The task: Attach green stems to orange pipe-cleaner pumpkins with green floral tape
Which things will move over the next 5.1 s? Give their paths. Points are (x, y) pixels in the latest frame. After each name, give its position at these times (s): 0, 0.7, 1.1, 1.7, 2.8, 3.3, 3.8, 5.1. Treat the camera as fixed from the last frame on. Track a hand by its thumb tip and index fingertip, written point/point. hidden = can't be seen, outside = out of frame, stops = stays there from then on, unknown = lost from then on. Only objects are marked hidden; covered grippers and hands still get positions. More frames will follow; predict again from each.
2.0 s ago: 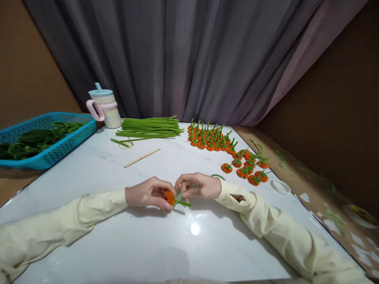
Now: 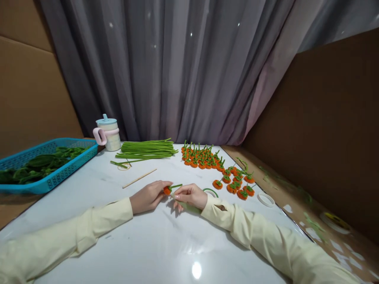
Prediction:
orange pipe-cleaner pumpkin with green stem: (168, 190) (166, 183) (166, 183) (166, 184) (158, 172) (171, 191) stops
green floral tape roll: (210, 195) (208, 191) (205, 191) (185, 173) stops
left hand: (164, 194)/(173, 185) (164, 185)/(171, 179) (163, 186)/(170, 181) (162, 188)/(171, 183) (159, 177)/(160, 171) (165, 191)/(175, 188) (164, 192)/(175, 190) (167, 193)/(174, 191)
right hand: (175, 196)/(173, 197) (184, 174)/(183, 173) (192, 183)/(191, 182) (178, 171)/(178, 172) (188, 172)/(190, 174) (177, 189)/(179, 185) (176, 190)/(179, 185) (176, 190)/(176, 191)

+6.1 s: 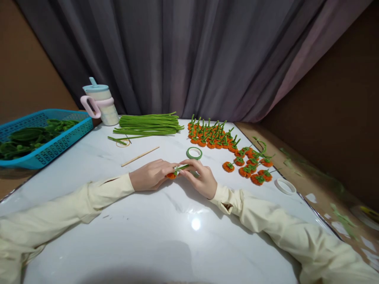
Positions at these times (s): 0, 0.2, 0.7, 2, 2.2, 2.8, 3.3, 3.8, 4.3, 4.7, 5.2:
right hand: (182, 171)/(180, 165) (180, 171)/(180, 169) (180, 171)/(180, 171) (180, 172)/(179, 173) (179, 173)/(179, 170) (182, 171)/(179, 171) (181, 172)/(180, 172) (181, 172)/(180, 172) (180, 174)/(179, 171) (181, 173)/(179, 172) (183, 175)/(178, 168)

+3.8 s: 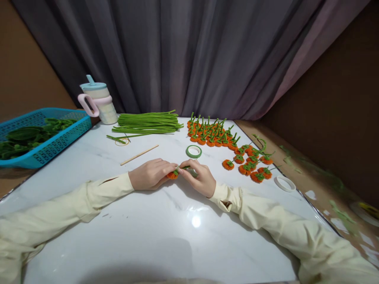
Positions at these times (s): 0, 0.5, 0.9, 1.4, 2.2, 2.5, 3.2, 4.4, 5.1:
left hand: (171, 178)/(178, 169) (171, 178)/(179, 171) (171, 179)/(180, 173) (170, 179)/(178, 173) (173, 179)/(176, 176) stops
right hand: (180, 170)/(179, 170) (179, 172)/(178, 170) (180, 172)/(178, 171) (182, 174)/(177, 166) (187, 174)/(178, 172) (189, 175)/(178, 177) (185, 172)/(180, 174) (185, 174)/(180, 177) (177, 180)/(180, 176)

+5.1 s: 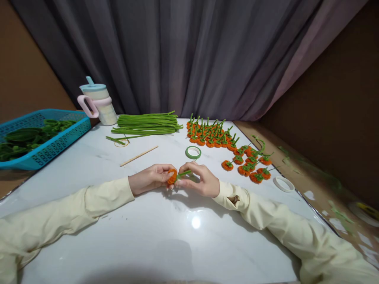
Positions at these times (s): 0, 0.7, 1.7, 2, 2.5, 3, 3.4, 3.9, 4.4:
orange pipe-cleaner pumpkin with green stem: (173, 177) (172, 177) (173, 178) (173, 176) (176, 171) (176, 178) (175, 182) (177, 184) (177, 178)
left hand: (175, 176)/(176, 177) (177, 176)/(176, 179) (177, 177)/(177, 179) (175, 173)/(175, 178) (176, 171)/(179, 162) (175, 181)/(181, 177) (174, 180)/(178, 181) (176, 180)/(180, 183) (175, 188)/(184, 175)
right hand: (177, 181)/(179, 177) (179, 179)/(180, 180) (181, 178)/(178, 179) (180, 178)/(179, 179) (181, 175)/(184, 175) (182, 178)/(184, 178) (181, 183)/(183, 182) (182, 186)/(185, 183) (184, 177)/(187, 179)

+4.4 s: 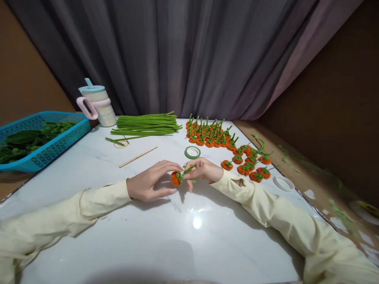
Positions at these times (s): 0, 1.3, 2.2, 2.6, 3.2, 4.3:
orange pipe-cleaner pumpkin with green stem: (177, 178) (178, 188) (176, 182) (176, 186) (176, 180) (174, 183)
left hand: (175, 188)/(184, 175) (173, 186)/(181, 187) (179, 187)/(183, 180) (179, 194)/(181, 183) (176, 183)/(181, 182) (177, 183)/(177, 185)
right hand: (184, 177)/(187, 178) (183, 186)/(182, 182) (182, 181)/(186, 180) (182, 182)/(186, 181) (183, 180)/(183, 178) (181, 183)/(182, 181)

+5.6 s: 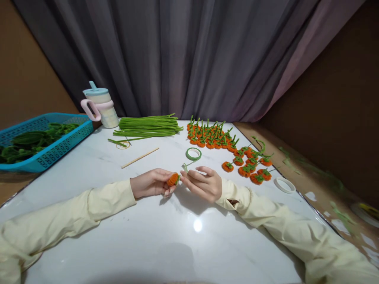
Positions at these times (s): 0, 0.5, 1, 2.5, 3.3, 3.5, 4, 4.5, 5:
left hand: (176, 176)/(176, 185) (175, 185)/(180, 176) (183, 192)/(177, 184) (172, 185)/(171, 190) (170, 183)/(170, 190) (166, 184)/(170, 192) (172, 181)/(172, 183) (168, 180)/(171, 188) (172, 189)/(169, 191)
right hand: (188, 183)/(181, 180) (178, 181)/(178, 183) (179, 182)/(181, 181) (179, 187)/(175, 187) (177, 187)/(175, 189) (177, 188)/(173, 188) (179, 188)/(174, 188) (177, 187)/(174, 185) (179, 191)/(174, 189)

